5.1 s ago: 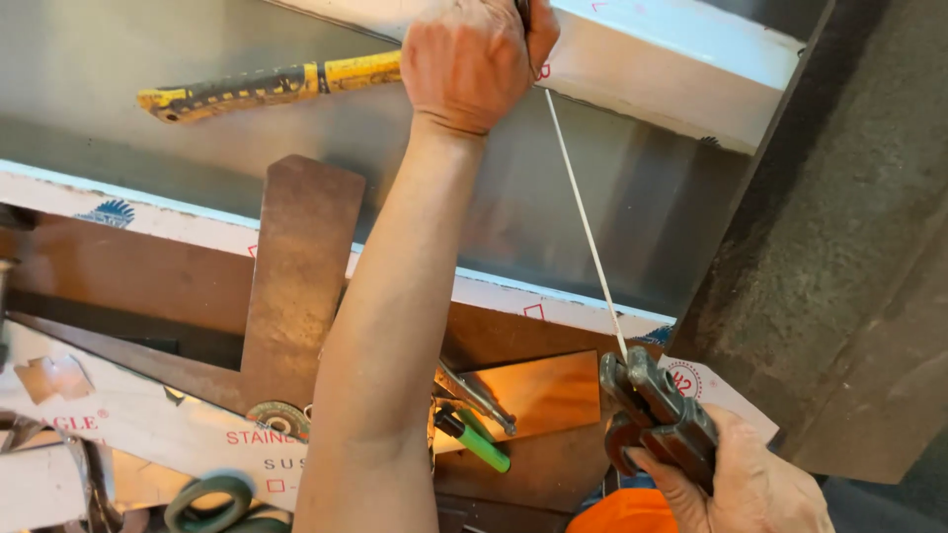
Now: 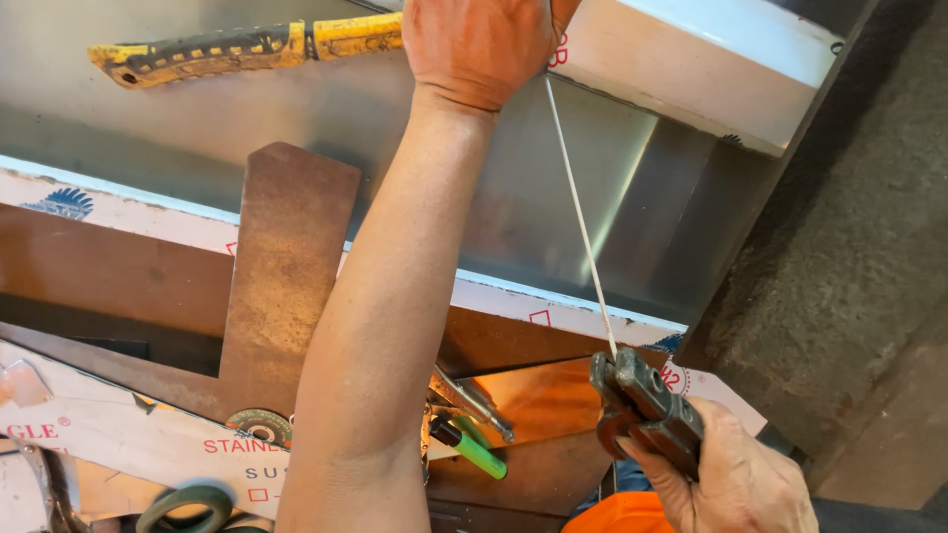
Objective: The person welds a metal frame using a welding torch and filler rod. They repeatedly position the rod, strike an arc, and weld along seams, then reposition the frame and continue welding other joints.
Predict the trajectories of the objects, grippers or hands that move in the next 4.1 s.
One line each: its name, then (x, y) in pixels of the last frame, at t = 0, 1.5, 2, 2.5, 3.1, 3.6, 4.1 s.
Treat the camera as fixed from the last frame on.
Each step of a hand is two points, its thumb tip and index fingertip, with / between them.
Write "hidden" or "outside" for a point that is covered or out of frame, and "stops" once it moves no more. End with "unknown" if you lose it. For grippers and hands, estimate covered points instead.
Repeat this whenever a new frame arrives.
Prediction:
black welding electrode holder with rod: (649, 407) (661, 417) (662, 418) (681, 433) outside outside outside
right hand: (633, 437)/(680, 389) (650, 448)/(688, 396) (649, 447)/(691, 387) (631, 496)/(661, 430) (888, 446)/outside outside outside

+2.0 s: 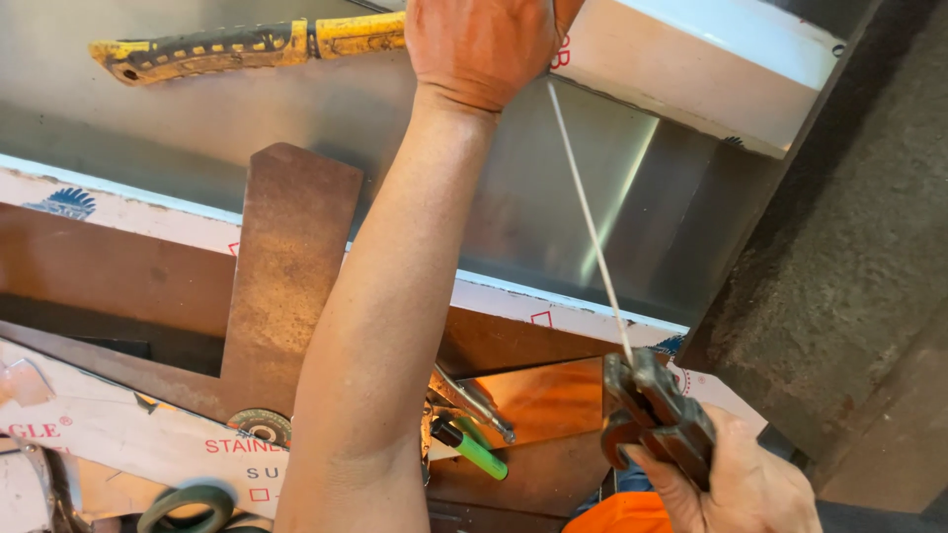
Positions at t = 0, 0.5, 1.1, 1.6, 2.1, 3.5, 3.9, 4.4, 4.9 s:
black welding electrode holder with rod: (656, 413) (680, 431) outside hidden outside hidden outside outside outside
right hand: (643, 442)/(685, 383) (625, 490)/(655, 425) (878, 441)/outside outside outside outside outside outside outside

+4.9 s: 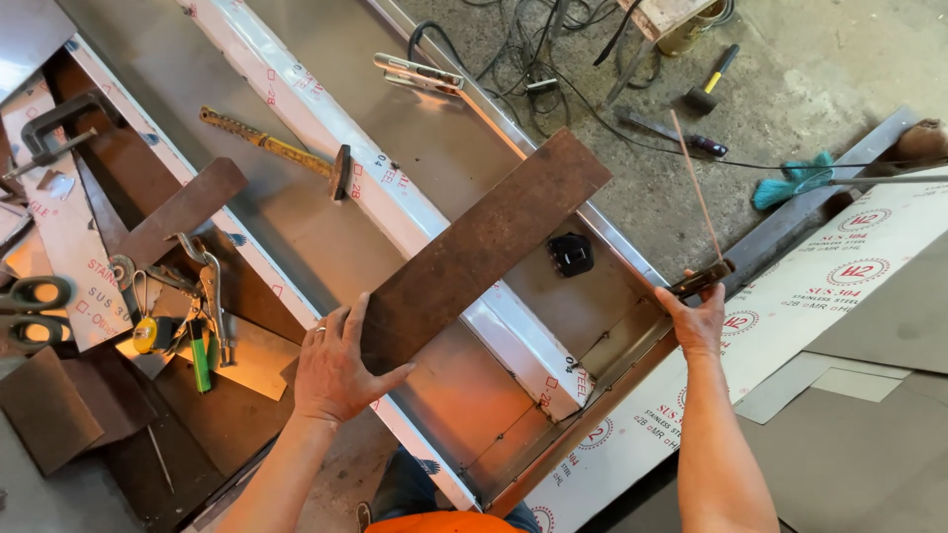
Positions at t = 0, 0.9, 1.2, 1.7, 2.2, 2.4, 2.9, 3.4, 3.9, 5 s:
black welding electrode holder with rod: (702, 280) (697, 289) (696, 286) (674, 280) stops
left hand: (407, 370)/(360, 290) (412, 369)/(362, 292) (414, 369)/(363, 291) (411, 366)/(362, 287) (441, 369)/(391, 312) (464, 431)/(443, 383) (410, 367)/(379, 286) (409, 364)/(378, 285) (409, 364)/(379, 285) (415, 359)/(380, 280)
right hand: (658, 291)/(692, 276) (676, 303)/(692, 286) (676, 299)/(692, 283) (696, 318)/(707, 318) (603, 377)/(623, 390) (603, 366)/(624, 385) (610, 374)/(637, 399) (616, 375)/(637, 401) (614, 376)/(637, 400) (621, 369)/(652, 391)

